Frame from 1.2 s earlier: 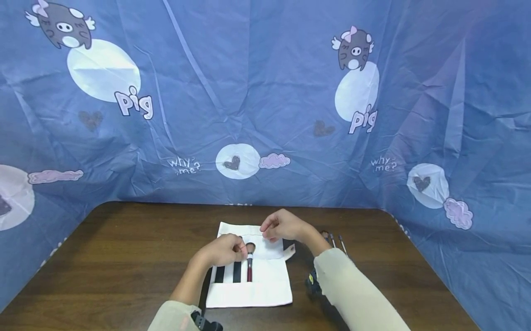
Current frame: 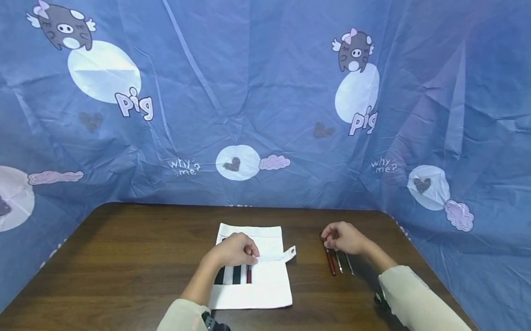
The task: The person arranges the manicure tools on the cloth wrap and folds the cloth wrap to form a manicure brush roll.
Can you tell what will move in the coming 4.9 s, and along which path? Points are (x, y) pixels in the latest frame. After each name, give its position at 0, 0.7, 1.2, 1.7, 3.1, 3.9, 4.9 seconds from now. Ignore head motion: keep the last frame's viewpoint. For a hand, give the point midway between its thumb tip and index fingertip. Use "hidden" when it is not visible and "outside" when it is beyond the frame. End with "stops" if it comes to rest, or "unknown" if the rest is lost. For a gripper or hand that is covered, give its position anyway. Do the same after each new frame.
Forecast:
red-handled makeup brush: (329, 257) (321, 256) (313, 254) (308, 243) (263, 228) (260, 229) (261, 240)
right hand: (320, 238) (308, 240) (300, 240) (294, 231) (254, 216) (257, 213) (257, 224)

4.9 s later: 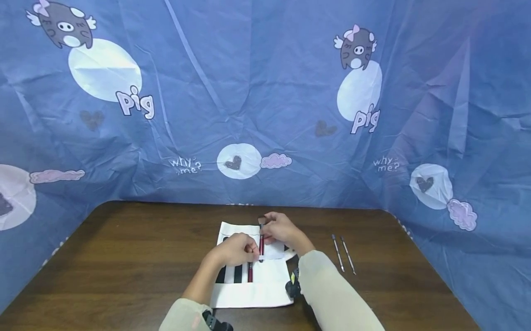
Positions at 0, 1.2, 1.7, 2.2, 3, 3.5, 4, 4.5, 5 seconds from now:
red-handled makeup brush: (262, 239) (261, 258) (262, 259) (261, 264) stops
left hand: (254, 254) (254, 253) (255, 252) (255, 252) (258, 249) (266, 251) stops
right hand: (258, 223) (262, 235) (261, 239) (265, 237) (298, 227) (321, 231) (329, 239) (325, 241) (317, 239)

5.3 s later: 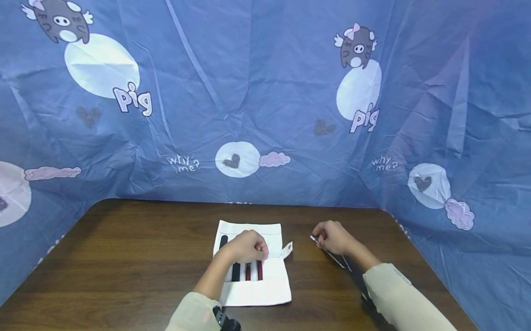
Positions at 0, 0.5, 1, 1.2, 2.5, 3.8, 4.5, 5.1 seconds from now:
thin silver manicure tool: (329, 252) (322, 249) (320, 247) (318, 248) (277, 218) (268, 233) (270, 235) (268, 242)
right hand: (312, 236) (307, 233) (306, 229) (303, 228) (272, 199) (265, 213) (266, 217) (265, 221)

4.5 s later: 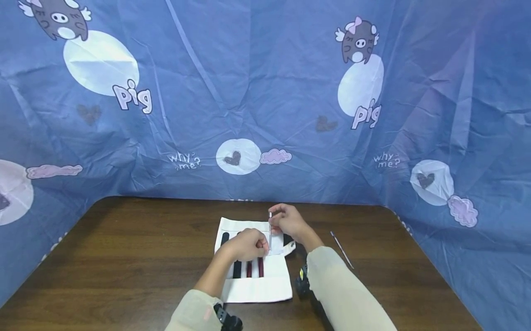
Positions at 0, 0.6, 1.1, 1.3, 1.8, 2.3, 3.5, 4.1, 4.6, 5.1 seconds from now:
thin silver manicure tool: (270, 233) (269, 239) (270, 243) (270, 245) (270, 249) (270, 256) (270, 261) stops
right hand: (268, 214) (266, 218) (266, 223) (267, 224) (269, 228) (270, 233) (283, 226) (310, 227) (331, 231) (327, 235)

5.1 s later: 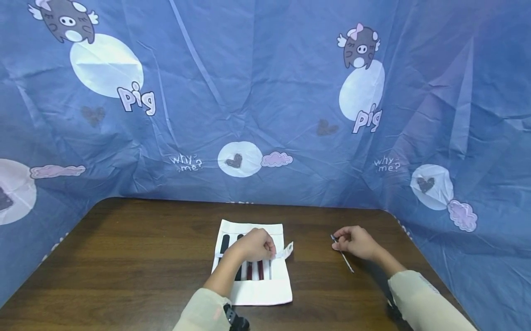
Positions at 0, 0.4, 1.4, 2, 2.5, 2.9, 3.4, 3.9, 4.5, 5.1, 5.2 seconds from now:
thin silver manicure tool: (343, 254) (339, 254) (337, 252) (331, 244) (320, 235) (299, 221) (283, 220) (279, 231) (277, 238) (277, 245) (277, 246)
right hand: (328, 238) (322, 237) (318, 233) (316, 232) (305, 214) (291, 199) (279, 197) (275, 208) (274, 217) (272, 223) (272, 225)

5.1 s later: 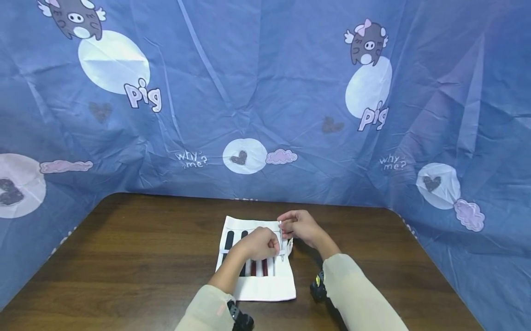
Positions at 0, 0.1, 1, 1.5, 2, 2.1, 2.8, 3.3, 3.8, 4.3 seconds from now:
thin silver manicure tool: (281, 242) (281, 243) (281, 253) (282, 256) stops
left hand: (274, 249) (274, 249) (274, 248) (274, 248) (274, 249) (274, 249) (274, 249) (270, 240) (256, 229) (257, 232)
right hand: (276, 221) (276, 222) (278, 231) (279, 235) (279, 237) (279, 237) (282, 228) (284, 225) (272, 246) (257, 280)

